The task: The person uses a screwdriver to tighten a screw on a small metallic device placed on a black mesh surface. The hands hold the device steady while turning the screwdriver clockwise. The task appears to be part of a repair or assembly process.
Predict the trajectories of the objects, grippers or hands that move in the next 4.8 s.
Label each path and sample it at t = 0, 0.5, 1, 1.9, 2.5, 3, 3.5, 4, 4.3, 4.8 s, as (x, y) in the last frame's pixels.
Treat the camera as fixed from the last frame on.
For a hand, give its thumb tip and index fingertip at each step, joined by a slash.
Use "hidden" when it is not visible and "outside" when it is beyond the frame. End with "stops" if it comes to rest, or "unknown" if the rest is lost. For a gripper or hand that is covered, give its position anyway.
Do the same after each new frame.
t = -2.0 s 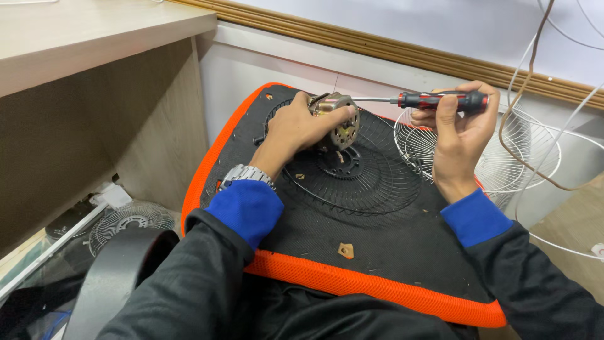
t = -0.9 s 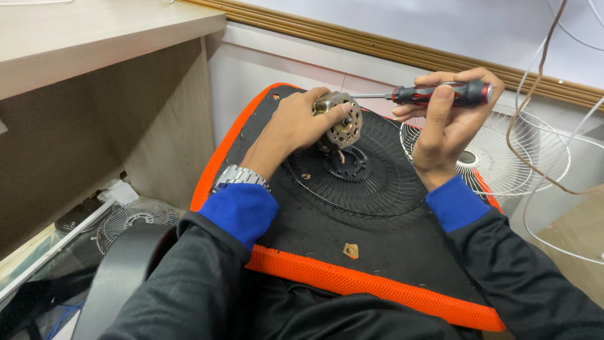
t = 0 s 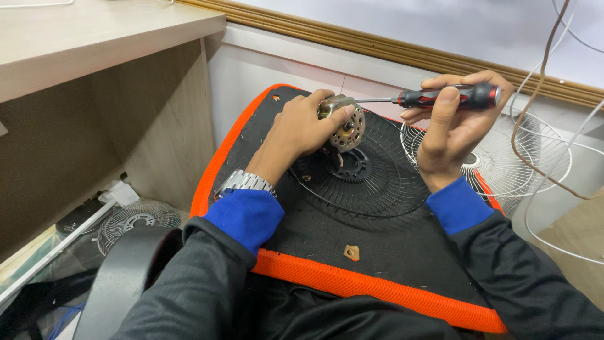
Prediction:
red and black screwdriver: (426, 98) (420, 92) (423, 97) (417, 89) (415, 59) (417, 80) (422, 78) (427, 82) (428, 90) (426, 103)
left hand: (349, 110)/(330, 96) (349, 110)/(329, 96) (351, 112)/(330, 95) (349, 111)/(323, 96) (349, 112)/(323, 95) (352, 112)/(324, 93) (350, 116)/(327, 95) (353, 119)/(334, 94) (354, 122)/(335, 92) (354, 125)/(334, 93)
right hand: (448, 85)/(469, 79) (435, 92)/(466, 69) (444, 97)/(477, 72) (429, 88)/(474, 64) (431, 44)/(469, 13) (434, 79)/(483, 48) (428, 65)/(481, 40) (438, 78)/(493, 57) (447, 85)/(495, 64) (433, 102)/(485, 79)

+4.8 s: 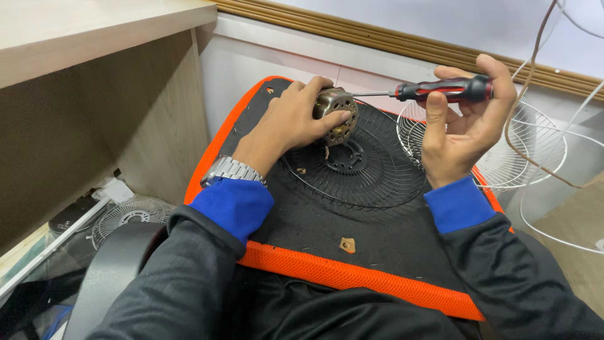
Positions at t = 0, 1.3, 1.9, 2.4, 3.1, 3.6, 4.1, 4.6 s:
left hand: (349, 115)/(329, 83) (344, 108)/(317, 86) stops
right hand: (429, 90)/(482, 66) (431, 93)/(467, 70) (431, 91)/(463, 77) (432, 78)/(468, 61) (432, 83)/(465, 62) (442, 88)/(466, 64) (438, 81)/(469, 60) (442, 86)/(469, 59)

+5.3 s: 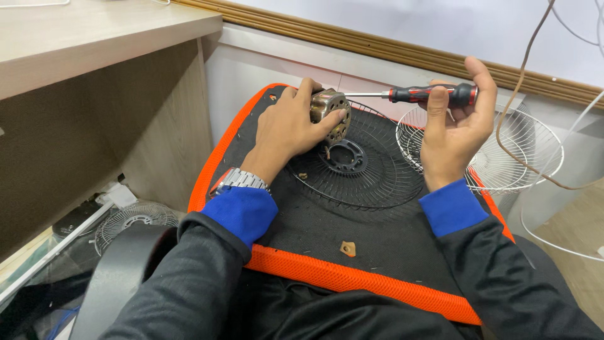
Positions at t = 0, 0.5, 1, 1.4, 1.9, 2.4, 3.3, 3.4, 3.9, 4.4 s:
right hand: (437, 86)/(468, 68) (425, 93)/(474, 63) (423, 97)/(466, 72) (432, 91)/(466, 68) (428, 90)/(470, 63) (431, 89)/(475, 62) (434, 93)/(472, 66) (438, 92)/(470, 67) (433, 100)/(471, 67) (432, 93)/(474, 66)

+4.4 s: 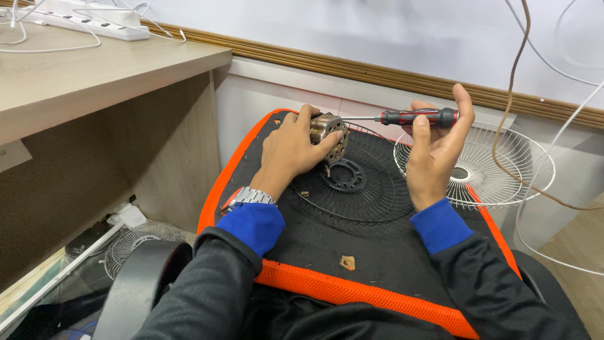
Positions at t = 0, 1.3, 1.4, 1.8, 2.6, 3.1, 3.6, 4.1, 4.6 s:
red and black screwdriver: (399, 117) (396, 120) (396, 121) (396, 121) (395, 118) (394, 110) (394, 105) (397, 105) (402, 105)
right hand: (420, 116)/(456, 92) (418, 121)/(445, 94) (422, 115)/(445, 91) (418, 123)/(447, 92) (427, 114)/(433, 101) (417, 103)/(428, 89) (451, 82)/(439, 74) (473, 76)/(434, 86) (482, 77)/(441, 91)

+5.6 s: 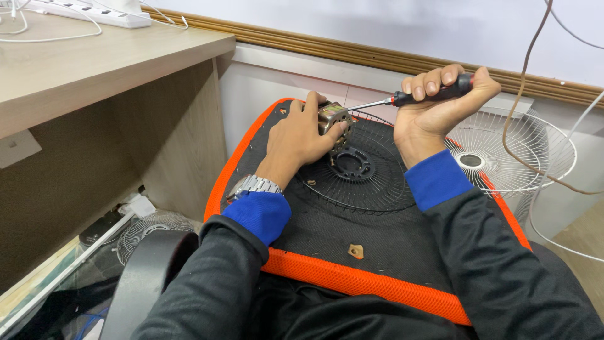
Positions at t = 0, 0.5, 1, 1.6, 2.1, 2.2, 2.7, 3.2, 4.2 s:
red and black screwdriver: (410, 97) (408, 95) (406, 93) (407, 96) (407, 102) (407, 107) stops
right hand: (487, 70)/(449, 85) (485, 69)/(446, 85) (482, 66)/(438, 73) (421, 98)/(442, 77) (435, 99)/(453, 79) (436, 102)/(447, 95) (438, 102)/(455, 87) (444, 93)/(451, 88) (440, 101)/(455, 88)

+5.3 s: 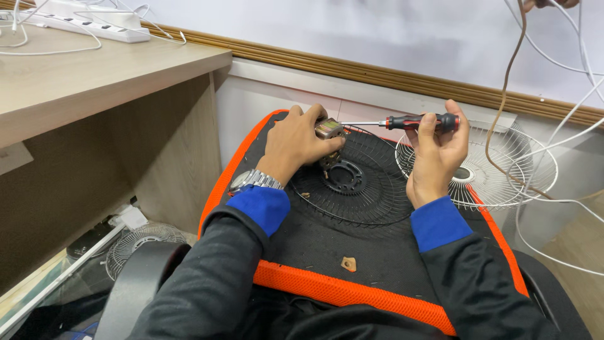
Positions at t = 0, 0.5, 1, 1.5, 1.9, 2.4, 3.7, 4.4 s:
right hand: (429, 116)/(448, 101) (431, 116)/(442, 106) (426, 117)/(441, 105) (432, 117)/(441, 107) (431, 117)/(437, 113) (426, 117)/(445, 102) (425, 120)/(437, 111) (423, 121)/(430, 118)

